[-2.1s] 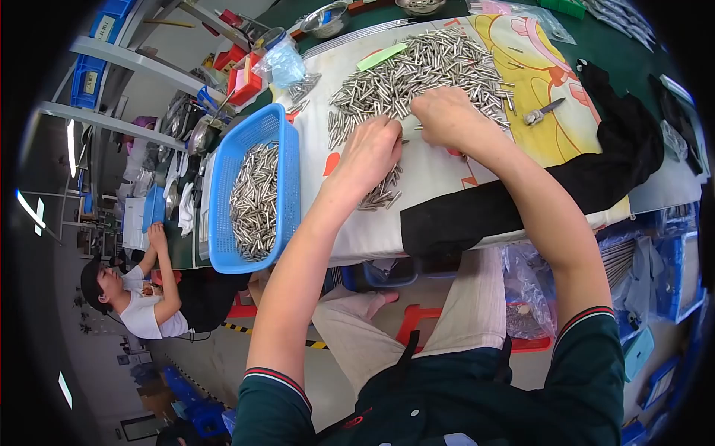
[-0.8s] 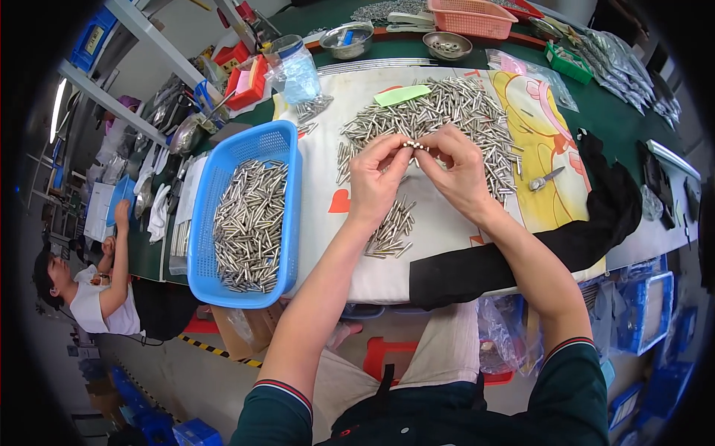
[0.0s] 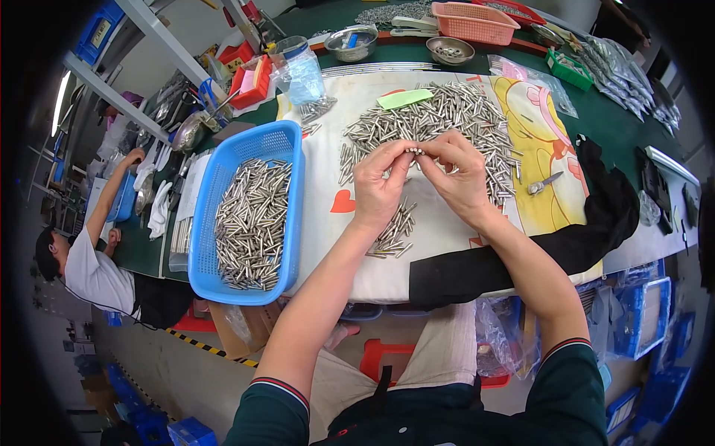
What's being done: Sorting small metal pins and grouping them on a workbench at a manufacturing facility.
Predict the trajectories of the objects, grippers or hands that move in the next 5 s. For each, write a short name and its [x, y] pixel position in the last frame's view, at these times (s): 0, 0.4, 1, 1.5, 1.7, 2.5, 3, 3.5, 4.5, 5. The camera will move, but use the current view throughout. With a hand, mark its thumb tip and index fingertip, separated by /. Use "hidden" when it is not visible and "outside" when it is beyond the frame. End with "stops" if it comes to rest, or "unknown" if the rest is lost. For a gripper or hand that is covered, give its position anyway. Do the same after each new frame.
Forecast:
small bunch of metal pins: [414, 151] [414, 150] [412, 152] [412, 156] [411, 156] [410, 162] [412, 167] [374, 176] hidden hidden
left hand: [408, 156]/[411, 144] [408, 155]/[411, 144] [402, 154]/[411, 149] [410, 161]/[414, 159] [412, 163]/[416, 159] [403, 159]/[418, 161] [401, 164]/[418, 166] [373, 176]/[394, 176] [372, 185]/[378, 180] [392, 186]/[400, 175]
right hand: [418, 160]/[414, 146] [418, 159]/[414, 145] [413, 165]/[421, 166] [420, 163]/[420, 165] [419, 163]/[420, 165] [416, 162]/[423, 167] [416, 160]/[427, 169] [418, 151]/[432, 161] [410, 182]/[412, 175] [426, 177]/[427, 172]

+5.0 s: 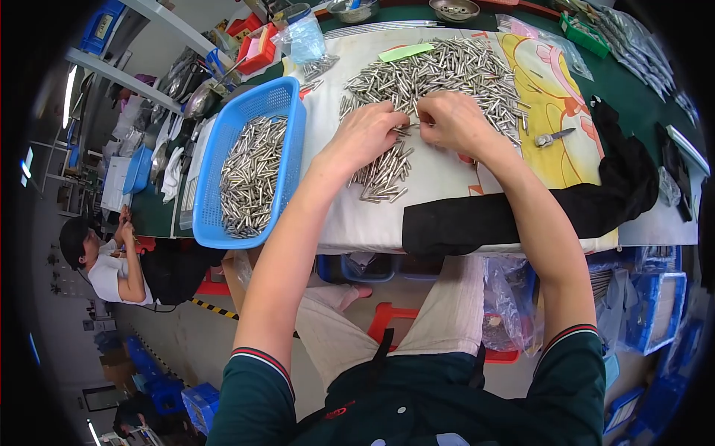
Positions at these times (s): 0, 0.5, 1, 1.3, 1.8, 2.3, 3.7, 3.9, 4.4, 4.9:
left hand: [391, 134]/[399, 124] [384, 131]/[381, 125] [373, 130]/[370, 128] [370, 135]/[362, 131] [366, 136]/[361, 133] [369, 130]/[372, 127] [392, 107]/[392, 94] stops
right hand: [425, 124]/[427, 120] [414, 156]/[411, 149] [391, 136]/[388, 128] [408, 132]/[408, 126] [419, 126]/[418, 127] [421, 129]/[420, 130] [405, 104]/[400, 93] [404, 105]/[401, 94] [403, 106]/[404, 98] [403, 106]/[405, 99]

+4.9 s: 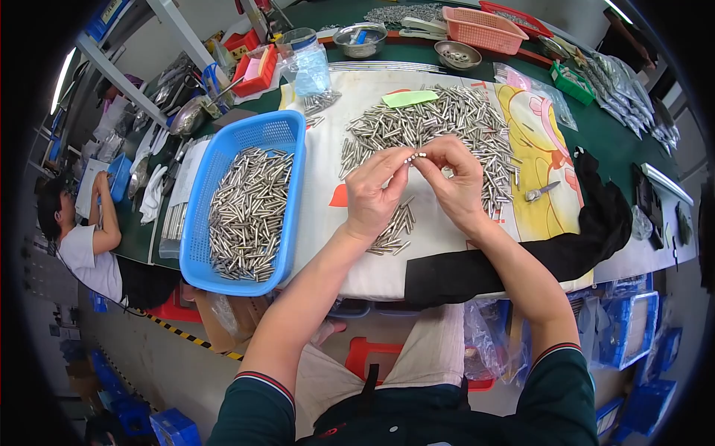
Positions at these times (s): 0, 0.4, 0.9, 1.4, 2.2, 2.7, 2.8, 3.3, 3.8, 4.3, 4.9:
small bunch of metal pins: [416, 156] [410, 166] [407, 165] [406, 169] [405, 170] [378, 178] [329, 170] hidden hidden hidden hidden
left hand: [402, 164]/[408, 150] [402, 165]/[410, 164] [403, 168]/[412, 168] [397, 167]/[407, 170] [393, 166]/[405, 172] [376, 177]/[393, 178] [328, 176]/[340, 169] [339, 234]/[345, 221] [377, 209]/[381, 202] [368, 192]/[372, 184] [352, 202]/[351, 198]
right hand: [413, 161]/[416, 155] [413, 164]/[415, 171] [414, 168]/[415, 172] [411, 164]/[416, 171] [410, 167]/[420, 175] [416, 153]/[429, 155] [415, 155]/[425, 156] [384, 214]/[383, 206] [415, 193]/[417, 186] [406, 180]/[401, 174] [415, 177]/[421, 175]

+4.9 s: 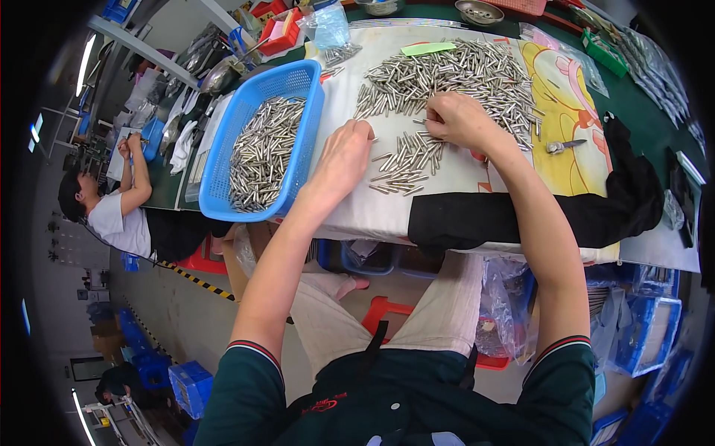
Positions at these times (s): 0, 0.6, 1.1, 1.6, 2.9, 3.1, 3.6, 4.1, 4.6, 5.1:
left hand: [364, 142]/[363, 138] [368, 156]/[368, 150] [377, 123]/[375, 126] [366, 138]/[367, 135] [369, 136]/[372, 134] [379, 124]/[382, 120] [416, 120]/[422, 118] [417, 119]/[417, 121] [411, 95]/[414, 82] [415, 99]/[419, 84]
right hand: [430, 121]/[437, 120] [420, 120]/[424, 118] [431, 109]/[437, 106] [447, 137]/[452, 133] [443, 131]/[444, 129] [445, 129]/[442, 131] [445, 132]/[445, 133] [449, 132]/[447, 133] [437, 94]/[436, 84] [428, 98]/[429, 89]

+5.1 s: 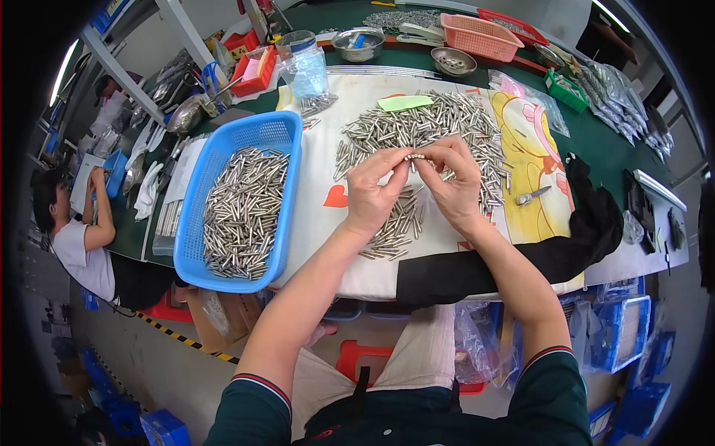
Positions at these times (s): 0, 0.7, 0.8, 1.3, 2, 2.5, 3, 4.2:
small bunch of metal pins: [414, 157] [410, 163] [408, 162] [399, 162] [406, 166] [406, 169] [407, 172] hidden
left hand: [401, 163]/[407, 149] [401, 163]/[410, 165] [402, 164]/[410, 167] [390, 158]/[400, 162] [392, 161]/[402, 163] [395, 165]/[402, 164] [397, 165]/[407, 169] [268, 180]/[259, 160]
right hand: [414, 163]/[416, 154] [413, 166]/[413, 168] [413, 167]/[413, 167] [439, 194]/[440, 190] [419, 165]/[421, 160] [415, 171]/[418, 167] [417, 165]/[422, 173] [420, 185]/[417, 185]

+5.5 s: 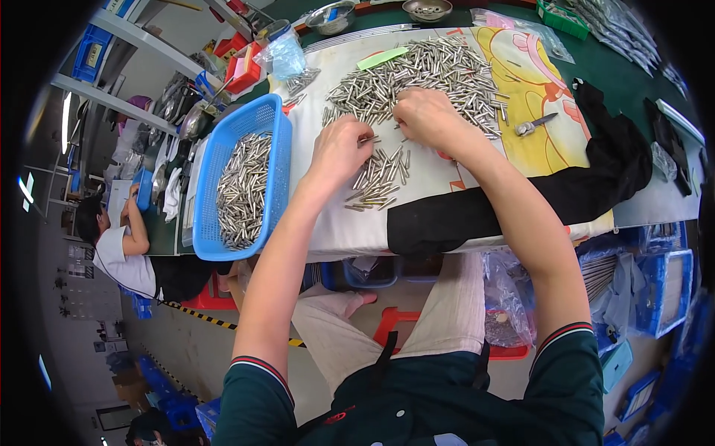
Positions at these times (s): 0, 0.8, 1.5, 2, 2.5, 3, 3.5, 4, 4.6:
left hand: [363, 142]/[365, 138] [348, 157]/[345, 155] [341, 162]/[342, 162] [343, 150]/[345, 145] [376, 107]/[375, 95] [375, 109]/[374, 94] [376, 109]/[376, 95] [377, 108]/[388, 103] [374, 108]/[392, 110]
right hand: [403, 122]/[404, 119] [414, 133]/[412, 133] [413, 138]/[412, 139] [414, 128]/[413, 127] [387, 109]/[385, 99] [385, 110]/[380, 99] [386, 109]/[383, 100] [389, 111]/[394, 113] [385, 114]/[399, 114]

